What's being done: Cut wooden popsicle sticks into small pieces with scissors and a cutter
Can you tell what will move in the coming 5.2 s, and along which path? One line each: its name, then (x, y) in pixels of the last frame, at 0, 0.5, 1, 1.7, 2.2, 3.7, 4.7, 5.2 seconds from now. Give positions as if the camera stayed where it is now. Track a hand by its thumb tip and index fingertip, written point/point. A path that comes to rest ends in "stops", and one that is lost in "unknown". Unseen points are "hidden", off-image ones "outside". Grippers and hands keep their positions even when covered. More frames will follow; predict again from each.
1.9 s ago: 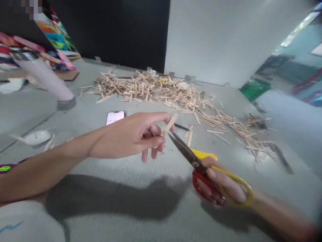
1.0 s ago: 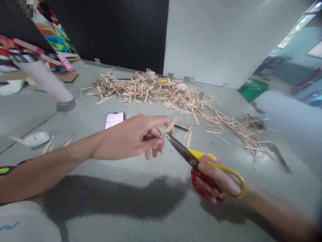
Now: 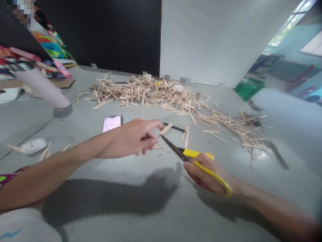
red and yellow handled scissors: (189, 161) (185, 161) (193, 157) (194, 159) (194, 160) (201, 168) (195, 156) (192, 155)
wooden popsicle stick: (163, 132) (156, 132) (162, 126) (163, 124) (160, 129) (169, 125) (166, 127) (161, 132)
left hand: (159, 140)/(162, 136) (148, 142)/(149, 140) (158, 129)/(159, 131) (159, 127)/(158, 130) (156, 128)/(159, 133) (165, 132)/(167, 132) (162, 130)/(162, 135) (158, 132)/(157, 139)
right hand: (180, 165)/(203, 183) (181, 159)/(192, 167) (182, 162)/(196, 168) (188, 163)/(200, 179) (184, 165)/(203, 178) (201, 170)/(209, 197) (189, 153)/(213, 181) (188, 157)/(208, 178)

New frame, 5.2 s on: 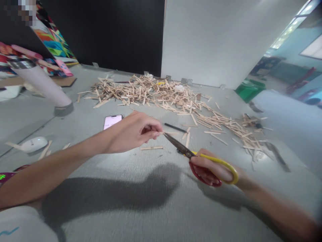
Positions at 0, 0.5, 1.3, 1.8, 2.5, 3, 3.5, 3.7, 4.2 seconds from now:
red and yellow handled scissors: (193, 157) (190, 162) (198, 160) (197, 167) (195, 167) (194, 167) (192, 161) (191, 161) (194, 163)
wooden popsicle stick: (163, 132) (162, 139) (163, 122) (168, 126) (169, 127) (169, 126) (167, 129) (166, 128) (168, 126)
left hand: (160, 132)/(158, 140) (159, 142)/(156, 150) (164, 128)/(164, 127) (169, 136)/(166, 134) (169, 139)/(166, 134) (170, 139)/(169, 134) (167, 136)/(165, 134) (167, 135)/(165, 134) (165, 131)/(167, 132)
right hand: (189, 158)/(209, 180) (181, 166)/(204, 175) (196, 160)/(205, 188) (193, 169)/(205, 194) (185, 166)/(205, 196) (183, 164)/(206, 198) (186, 158)/(206, 190) (187, 159)/(200, 188) (191, 163)/(201, 192)

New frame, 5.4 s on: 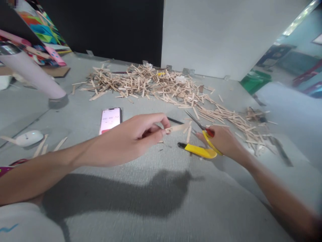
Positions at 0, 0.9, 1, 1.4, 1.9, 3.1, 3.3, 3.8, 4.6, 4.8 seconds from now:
red and yellow handled scissors: (206, 131) (205, 131) (206, 130) (209, 134) (199, 162) (197, 156) (198, 155) (197, 155) (197, 152) (198, 152)
wooden popsicle stick: (173, 129) (174, 133) (173, 131) (169, 118) (170, 117) (174, 121) stops
left hand: (170, 133)/(167, 137) (170, 138)/(167, 141) (170, 135)/(166, 139) (166, 125)/(165, 127) (170, 122)/(163, 131) (173, 128)/(170, 136) (174, 128)/(171, 136) (174, 127)/(169, 140) (177, 121)/(174, 139) (177, 123)/(175, 140)
right hand: (197, 133)/(210, 140) (200, 136)/(208, 138) (202, 134)/(209, 136) (202, 137)/(205, 155) (190, 171)/(210, 177) (191, 159)/(207, 166) (192, 158)/(208, 166) (196, 156)/(207, 167) (191, 153)/(206, 161) (192, 154)/(207, 163)

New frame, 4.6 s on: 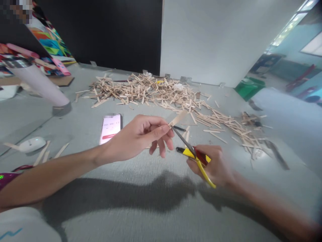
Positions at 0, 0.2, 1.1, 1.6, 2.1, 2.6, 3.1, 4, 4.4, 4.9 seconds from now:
red and yellow handled scissors: (195, 155) (195, 156) (197, 157) (198, 152) (201, 168) (198, 170) (196, 169) (190, 171) (192, 168) (188, 168)
wooden popsicle stick: (173, 123) (172, 125) (176, 131) (172, 119) (168, 123) (169, 125) (170, 125) (161, 136) (159, 134) (156, 132)
left hand: (173, 127)/(171, 143) (174, 128)/(172, 144) (178, 134)/(172, 156) (173, 124)/(172, 137) (172, 128)/(170, 128) (170, 132)/(168, 130) (168, 134)/(172, 136) (171, 126)/(169, 140) (172, 121)/(170, 135) (166, 116)/(167, 128)
right hand: (189, 157)/(203, 165) (190, 158)/(204, 166) (197, 156)/(199, 166) (188, 153)/(204, 163) (196, 176)/(211, 197) (190, 175)/(205, 195) (184, 179)/(206, 188) (177, 175)/(204, 187) (182, 176)/(205, 198) (181, 187)/(185, 192)

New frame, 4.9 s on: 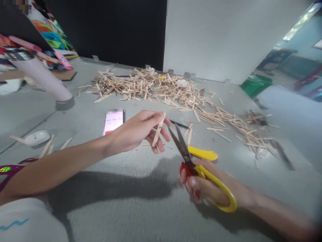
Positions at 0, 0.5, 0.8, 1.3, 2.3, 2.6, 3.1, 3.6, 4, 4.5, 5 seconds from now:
red and yellow handled scissors: (192, 166) (199, 164) (198, 167) (194, 166) (186, 169) (187, 159) (197, 154) (199, 158) (198, 154) (197, 159) (197, 161)
wooden popsicle stick: (159, 129) (166, 126) (168, 128) (168, 126) (169, 129) (163, 115) (169, 103) (171, 109) (173, 109) (169, 109) (171, 110)
left hand: (170, 112)/(171, 125) (175, 134)/(179, 126) (171, 137)/(183, 128) (170, 137)/(178, 133) (168, 136)/(175, 138) (165, 126)/(166, 132) (173, 113)/(172, 118) (174, 119)/(169, 125) (165, 115)/(162, 124) (171, 119)/(174, 122) (172, 121)/(169, 126)
right hand: (184, 184)/(188, 190) (197, 171)/(191, 185) (187, 178)/(201, 189) (183, 169)/(200, 190) (175, 167)/(191, 187) (172, 165)/(192, 180) (180, 161)/(202, 180) (185, 157)/(206, 182) (188, 154)/(211, 190) (194, 165)/(205, 189) (181, 164)/(202, 186)

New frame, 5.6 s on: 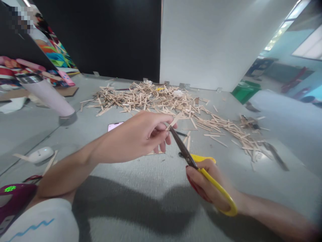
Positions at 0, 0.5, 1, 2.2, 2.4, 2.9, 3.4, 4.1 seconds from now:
left hand: (172, 134)/(170, 140) (167, 130)/(163, 137) (172, 130)/(175, 129) (173, 132)/(176, 137) (171, 130)/(171, 138) (171, 130)/(173, 139) (171, 131)/(174, 137) (169, 128)/(172, 131)
right hand: (180, 170)/(203, 190) (186, 165)/(212, 200) (199, 162)/(209, 199) (182, 174)/(204, 190) (185, 176)/(204, 187) (182, 171)/(203, 191) (181, 168)/(202, 191) (187, 164)/(210, 201)

